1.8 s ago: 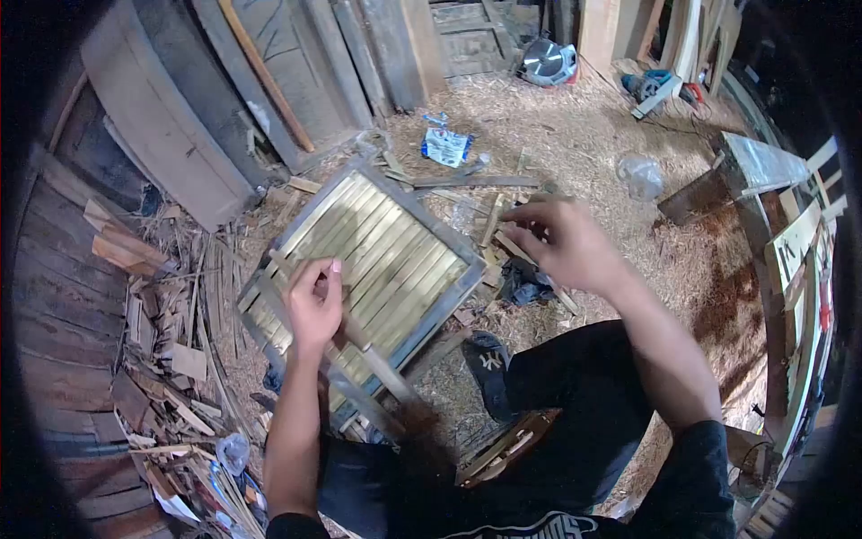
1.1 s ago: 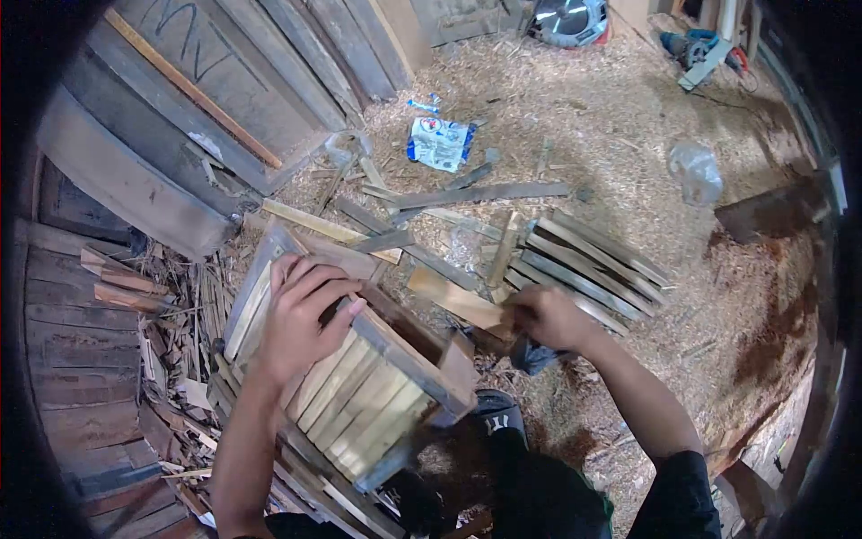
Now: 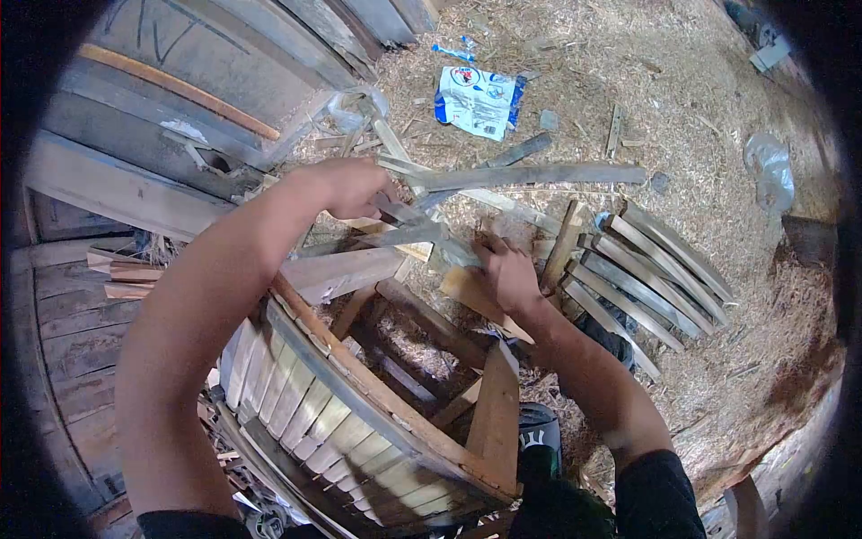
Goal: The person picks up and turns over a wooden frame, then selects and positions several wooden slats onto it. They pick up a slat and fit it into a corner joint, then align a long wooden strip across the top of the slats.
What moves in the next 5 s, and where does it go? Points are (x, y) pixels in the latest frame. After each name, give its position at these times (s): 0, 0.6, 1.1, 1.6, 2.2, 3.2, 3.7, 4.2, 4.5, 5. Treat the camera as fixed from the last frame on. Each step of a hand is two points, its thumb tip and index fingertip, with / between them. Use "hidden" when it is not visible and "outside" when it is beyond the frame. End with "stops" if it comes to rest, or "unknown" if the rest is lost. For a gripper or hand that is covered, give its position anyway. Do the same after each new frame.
long pale wooden slat with a grey face: (439, 239) (455, 204) (492, 172) (492, 178) (498, 173) (227, 527) (260, 512) (249, 503) (247, 499) (256, 496)
left hand: (372, 218)/(392, 202) (395, 203)/(419, 182) (394, 164)/(413, 142) (371, 176)/(386, 156) (372, 170)/(390, 150) (216, 500)/(196, 484) (243, 493)/(225, 479) (242, 481)/(223, 468) (235, 476)/(214, 461) (229, 466)/(211, 439)
right hand: (477, 269)/(478, 247) (513, 236)/(508, 210) (574, 204)/(582, 182) (592, 212)/(600, 191) (603, 211)/(609, 186) outside (351, 523)/(346, 505) (307, 523)/(285, 498) (298, 515)/(293, 497) (303, 521)/(306, 504)

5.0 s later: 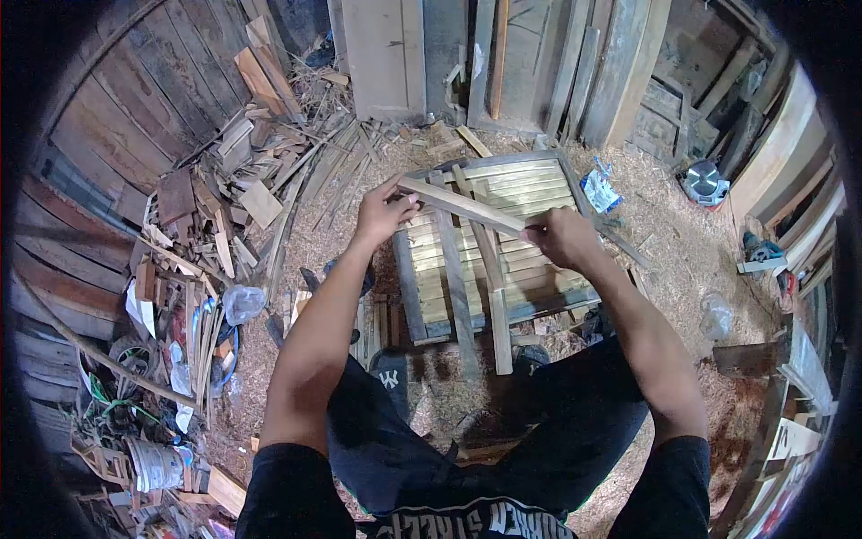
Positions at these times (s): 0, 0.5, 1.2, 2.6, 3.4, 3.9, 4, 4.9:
long pale wooden slat with a grey face: (474, 212) (491, 229) (474, 259) (452, 254) stops
long weathered grey wooden slat: (455, 274) (455, 274) (459, 275) (437, 262) (430, 257) (432, 257) (433, 256) (442, 254)
left hand: (414, 195)/(404, 175) (413, 184)/(409, 170) (451, 212)/(445, 206) (425, 205)/(425, 205) (417, 199)/(417, 198) (418, 202)/(418, 203) (418, 202)/(419, 203) (422, 206)/(425, 205)
right hand: (526, 235)/(530, 231) (512, 245)/(514, 230) (465, 273)/(481, 262) (448, 284)/(461, 257) (446, 284)/(461, 257) (447, 283)/(458, 253) (447, 281)/(457, 252) (444, 262)/(452, 261)

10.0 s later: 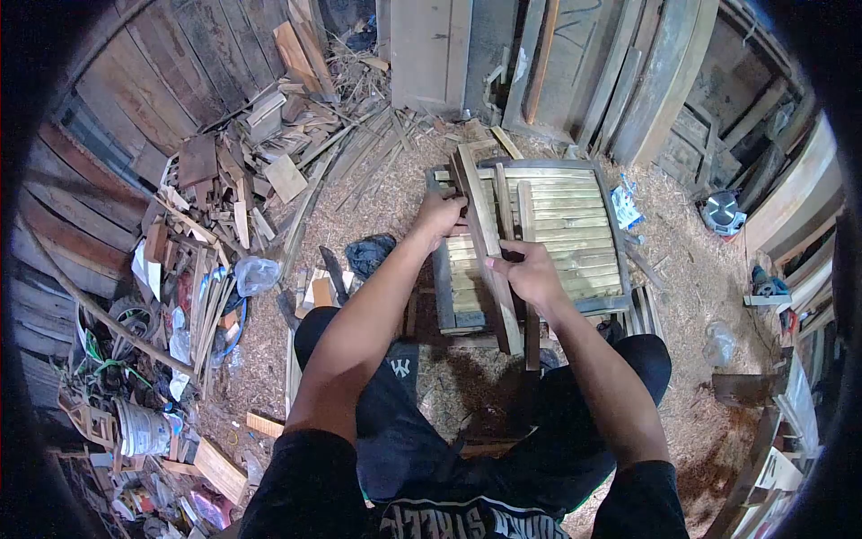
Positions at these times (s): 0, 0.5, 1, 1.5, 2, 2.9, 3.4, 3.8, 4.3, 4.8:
long pale wooden slat with a grey face: (490, 248) (488, 247) (489, 247) (488, 246) (489, 246) (483, 239) (466, 231) (456, 192) (463, 173) (471, 173)
left hand: (465, 199)/(465, 195) (464, 200)/(462, 194) (463, 198)/(463, 196) (463, 197)/(467, 197) (462, 193)/(457, 195) (494, 217)/(468, 195) (476, 216)/(473, 198) (459, 204)/(460, 183) (453, 179)/(454, 166) (452, 179)/(455, 167)
right hand: (486, 261)/(501, 246) (487, 262)/(504, 244) (486, 262)/(497, 248) (486, 262)/(498, 247) (485, 262)/(500, 247) (478, 247)/(490, 241) (494, 209)/(490, 185) (529, 186)/(521, 175) (528, 177)/(525, 162) (521, 203)/(535, 200)

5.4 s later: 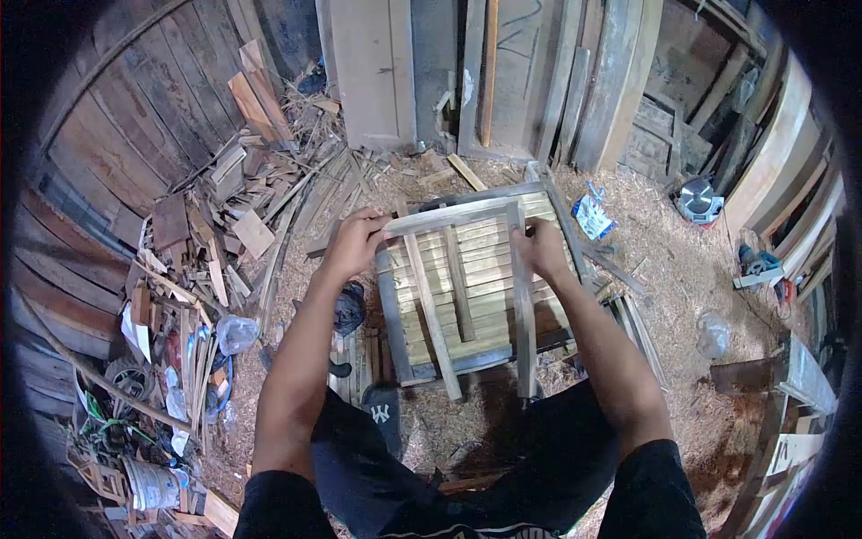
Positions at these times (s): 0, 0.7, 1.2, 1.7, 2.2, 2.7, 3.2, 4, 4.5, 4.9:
long light wooden slat: (523, 294) (540, 282) stops
left hand: (385, 234)/(389, 219) (406, 232)/(409, 212) (414, 229)/(420, 211) (414, 229)/(421, 211) (447, 227)/(444, 203) (471, 218)/(464, 198) stops
right hand: (511, 232)/(521, 231) (508, 228)/(516, 216) (514, 224)/(522, 212) (511, 226)/(521, 213) (515, 222)/(525, 212) stops

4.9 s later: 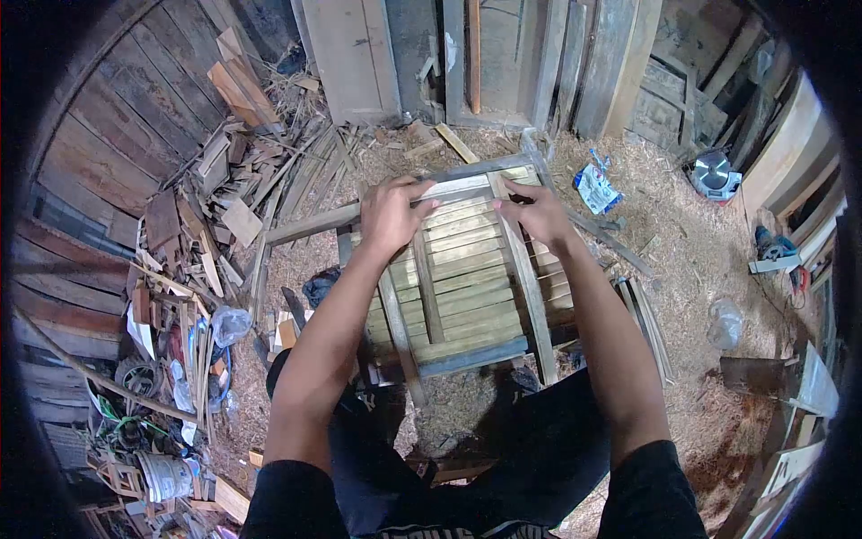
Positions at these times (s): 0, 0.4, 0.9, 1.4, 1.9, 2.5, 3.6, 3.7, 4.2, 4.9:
long pale wooden slat with a grey face: (382, 208) (381, 206) (382, 206) (381, 206) (378, 208) (403, 235) (445, 251) (447, 251) (452, 257) (459, 264)
long light wooden slat: (525, 272) (525, 272) (526, 272) (525, 272) (522, 273) (487, 248) (464, 244) (465, 243) (468, 246) (476, 253)
left hand: (437, 204)/(430, 184) (437, 205)/(431, 184) (437, 206)/(431, 184) (438, 205)/(431, 185) (427, 197)/(424, 185) (417, 174)/(406, 154) (445, 188)/(429, 162) (445, 188)/(431, 163) (448, 192)/(431, 168) (452, 200)/(431, 179)
right hand: (494, 205)/(503, 184) (494, 205)/(505, 184) (494, 212)/(505, 185) (494, 211)/(505, 187) (498, 220)/(511, 202) (467, 174)/(480, 156) (447, 165)/(457, 147) (448, 164)/(459, 147) (449, 167)/(462, 150) (448, 176)/(462, 160)

